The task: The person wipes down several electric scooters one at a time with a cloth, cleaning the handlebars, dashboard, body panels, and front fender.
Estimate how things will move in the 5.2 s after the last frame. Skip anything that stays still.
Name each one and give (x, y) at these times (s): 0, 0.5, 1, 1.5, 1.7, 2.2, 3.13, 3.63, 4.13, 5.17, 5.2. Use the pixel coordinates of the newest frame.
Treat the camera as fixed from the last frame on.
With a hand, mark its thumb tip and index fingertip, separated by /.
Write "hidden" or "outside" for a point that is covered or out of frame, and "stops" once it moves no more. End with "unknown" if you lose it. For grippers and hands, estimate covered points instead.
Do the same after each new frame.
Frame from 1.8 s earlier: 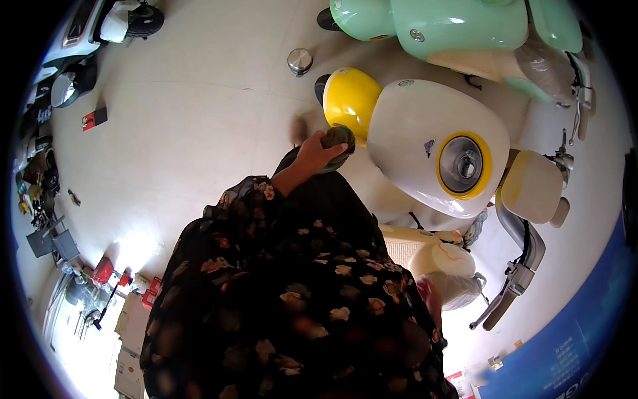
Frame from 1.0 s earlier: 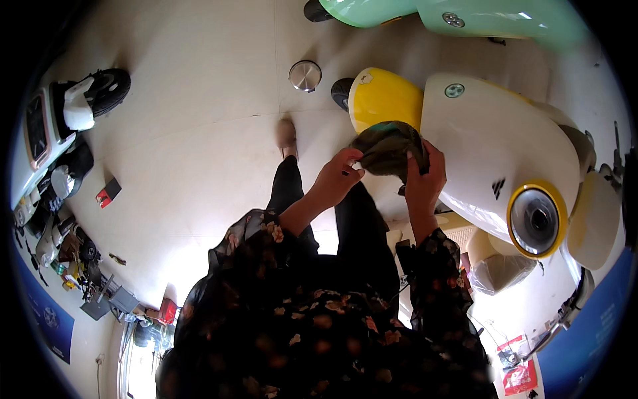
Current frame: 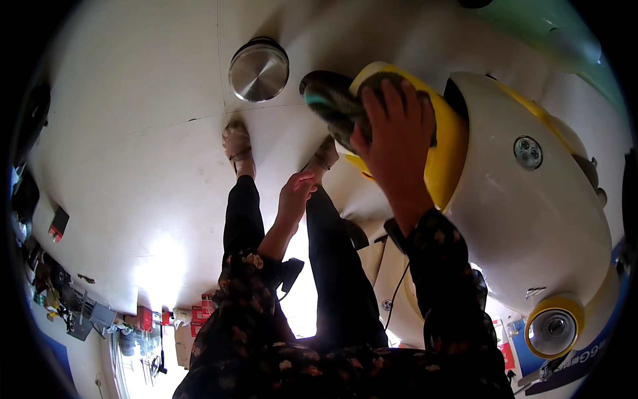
olive green cleaning cloth: (367, 108) (411, 57) (371, 65) (382, 174) (382, 181) (341, 148) (330, 159) (362, 204) (299, 191) (326, 116) (328, 115)
left hand: (309, 180)/(313, 175) (312, 180)/(316, 175) (313, 181)/(317, 176) (306, 182)/(311, 178) (305, 184)/(311, 180) (305, 185)/(311, 180) (307, 184)/(309, 177) (320, 183)/(327, 174) (296, 182)/(293, 171) (328, 108)/(326, 107) (331, 111)/(329, 110)
right hand: (366, 127)/(373, 92) (414, 59)/(416, 70) (391, 74)/(401, 65) (380, 183)/(370, 171) (385, 188)/(373, 179) (347, 171)/(343, 159) (331, 162)/(330, 149) (376, 217)/(367, 201) (316, 227)/(320, 202) (364, 271)/(358, 250) (364, 269)/(359, 249)

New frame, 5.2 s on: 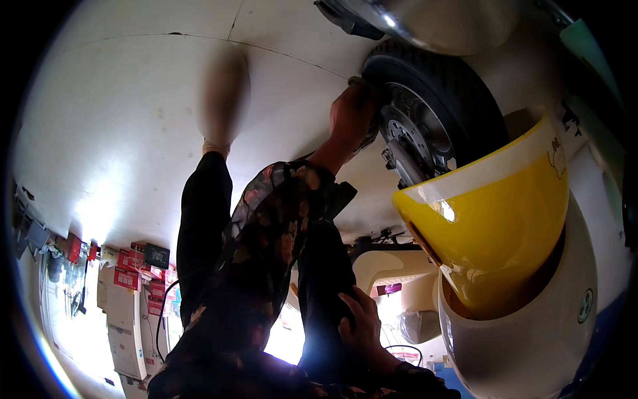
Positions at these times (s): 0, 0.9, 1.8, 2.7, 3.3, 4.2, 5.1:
olive green cleaning cloth: (369, 108) (385, 105) (382, 155) (375, 174) (417, 238) (412, 248) (444, 251)
left hand: (377, 105)/(373, 101) (396, 130)/(392, 119) (389, 146)/(390, 142) (382, 195)/(384, 166) (412, 278)/(431, 268) (206, 307)/(212, 284) (196, 297)/(197, 279)
right hand: (342, 321)/(343, 296) (349, 318)/(347, 292) (350, 319)/(349, 292) (341, 312)/(344, 289) (324, 308)/(331, 292) (434, 258)/(434, 233) (466, 267)/(462, 248)

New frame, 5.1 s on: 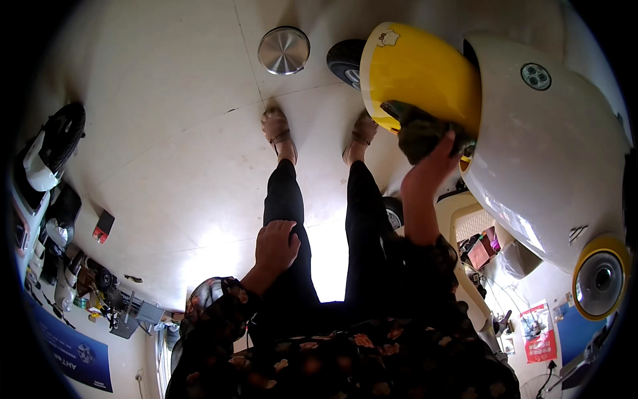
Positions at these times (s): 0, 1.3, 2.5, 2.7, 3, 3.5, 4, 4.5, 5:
olive green cleaning cloth: (423, 133) (284, 382) hidden hidden hidden hidden hidden hidden hidden
left hand: (295, 236)/(293, 224) (281, 376)/(204, 342) unknown
right hand: (441, 132)/(444, 127) outside/(325, 371) unknown

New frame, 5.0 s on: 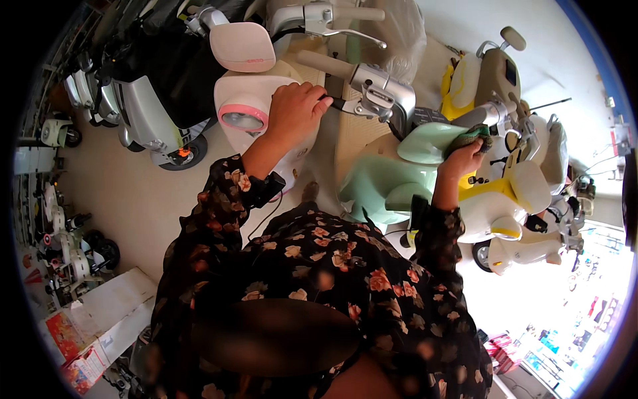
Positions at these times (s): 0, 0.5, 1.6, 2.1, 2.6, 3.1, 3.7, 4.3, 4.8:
olive green cleaning cloth: (472, 139) (363, 71) (363, 96) (390, 102) (450, 99) (487, 117) (487, 115) (471, 128) (436, 146)
left hand: (329, 101)/(320, 98) (297, 81)/(303, 82) (305, 87)/(301, 107) (327, 106)/(304, 110) (351, 69)/(347, 64) (350, 72)/(330, 78) (350, 64)/(333, 72) (348, 59)/(325, 68) (348, 55)/(326, 63)
right hand: (479, 138)/(480, 135) (357, 64)/(359, 55) (338, 120)/(321, 94) (395, 79)/(393, 56) (481, 68)/(478, 85) (488, 95)/(498, 96) (495, 109)/(495, 112) (485, 137)/(481, 133) (401, 156)/(432, 143)

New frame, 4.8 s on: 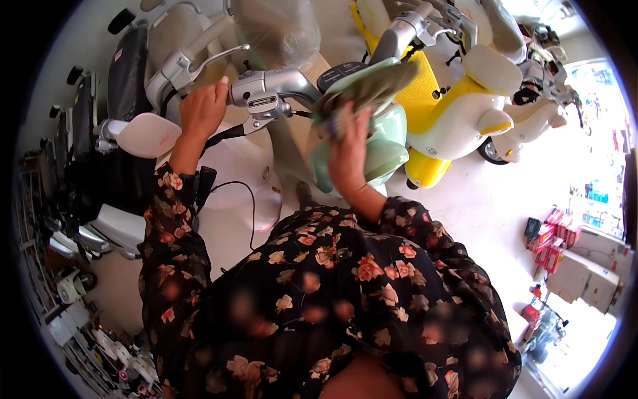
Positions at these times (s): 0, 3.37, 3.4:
olive green cleaning cloth: (361, 98) (318, 41) (319, 35)
left hand: (226, 79)/(218, 97) (340, 25)/(353, 21) (342, 13)/(355, 9)
right hand: (336, 129)/(355, 98) (382, 154)/(397, 133) (385, 153)/(403, 132)

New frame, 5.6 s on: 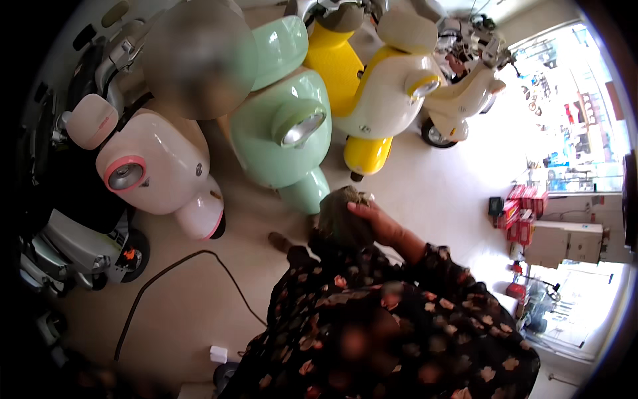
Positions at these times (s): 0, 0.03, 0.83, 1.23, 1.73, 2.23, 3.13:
olive green cleaning cloth: (345, 217) (345, 224) (423, 203) (422, 229) (429, 248) (461, 211) (478, 191)
left hand: (210, 242)/(202, 219) (199, 243)/(190, 219) (349, 292)/(344, 276) (353, 293)/(350, 284) (373, 296)/(372, 290) (427, 275)/(422, 275) (468, 246)/(465, 247)
right hand: (351, 201)/(338, 200) (349, 206)/(337, 205) (423, 183)/(413, 197) (410, 216)/(404, 228) (415, 244)/(418, 245) (448, 208)/(447, 219) (466, 195)/(469, 202)

